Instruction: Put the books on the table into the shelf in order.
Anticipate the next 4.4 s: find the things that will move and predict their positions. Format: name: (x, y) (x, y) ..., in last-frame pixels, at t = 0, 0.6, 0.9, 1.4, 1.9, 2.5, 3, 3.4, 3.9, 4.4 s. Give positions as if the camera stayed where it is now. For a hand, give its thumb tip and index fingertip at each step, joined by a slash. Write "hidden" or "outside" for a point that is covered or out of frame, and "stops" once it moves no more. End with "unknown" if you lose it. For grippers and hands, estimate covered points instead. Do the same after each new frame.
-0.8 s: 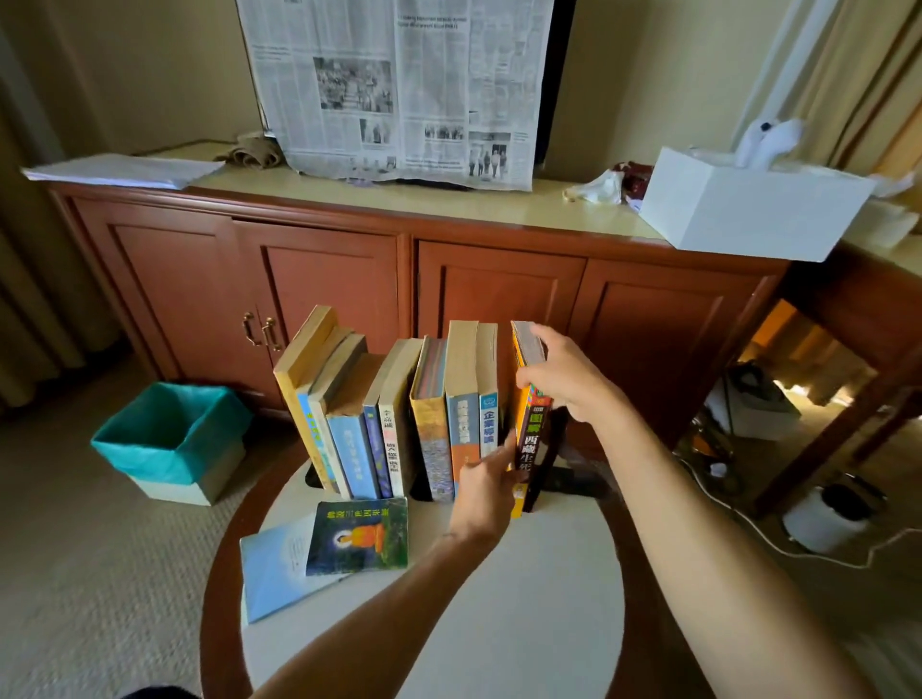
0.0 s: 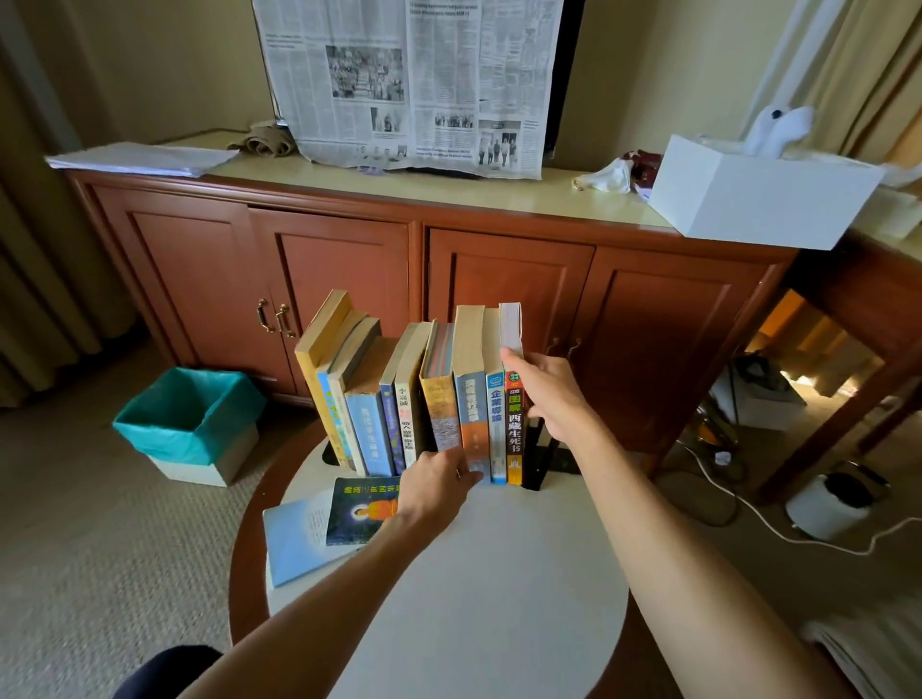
thin light blue booklet: (303, 535) (303, 561) (355, 642) (380, 615) (416, 548) (439, 538) (562, 422) (527, 430) (525, 439) (525, 439)
dark green booklet with Buddha cover: (366, 510) (381, 539) (412, 569) (477, 580) (488, 614) (488, 614) (488, 614) (488, 614) (488, 614) (502, 563)
left hand: (479, 466)/(464, 466) (385, 556)/(326, 502) (409, 585)/(350, 562) (385, 573)/(376, 547) (417, 498)/(434, 482) (445, 521)/(455, 513) (518, 423)/(545, 431) (482, 469)/(506, 469) (486, 582)/(460, 540) (498, 527)/(498, 483)
right hand: (501, 350)/(501, 366) (398, 536)/(426, 521) (421, 575)/(460, 552) (486, 596)/(528, 583) (438, 572)/(431, 539) (482, 548)/(488, 525) (540, 466)/(549, 451) (515, 460)/(518, 434) (526, 504)/(526, 471) (509, 559)/(519, 544)

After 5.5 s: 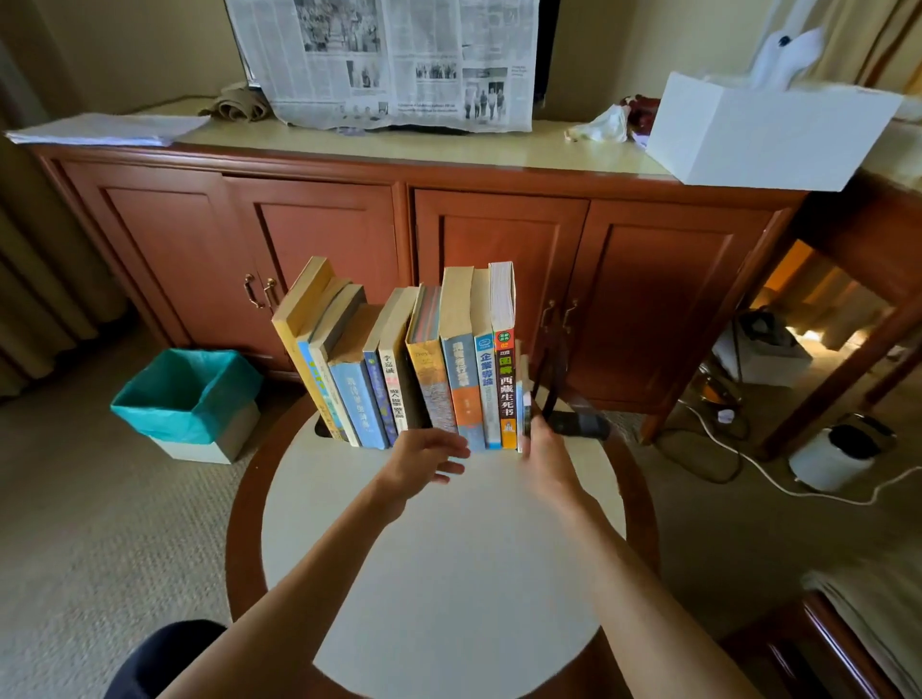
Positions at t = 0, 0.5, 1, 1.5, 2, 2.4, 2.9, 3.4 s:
left hand: (441, 454)/(463, 449) (378, 497)/(395, 491) (340, 471)/(360, 481) (314, 448)/(348, 456) (315, 448)/(350, 452) (334, 455)/(368, 451) (416, 485)/(452, 474) (432, 474)/(469, 458)
right hand: (514, 438)/(517, 416) (524, 436)/(528, 434) (445, 495)/(428, 490) (357, 463)/(334, 455) (360, 458)/(340, 447) (385, 463)/(359, 449) (485, 491)/(463, 475) (491, 466)/(467, 462)

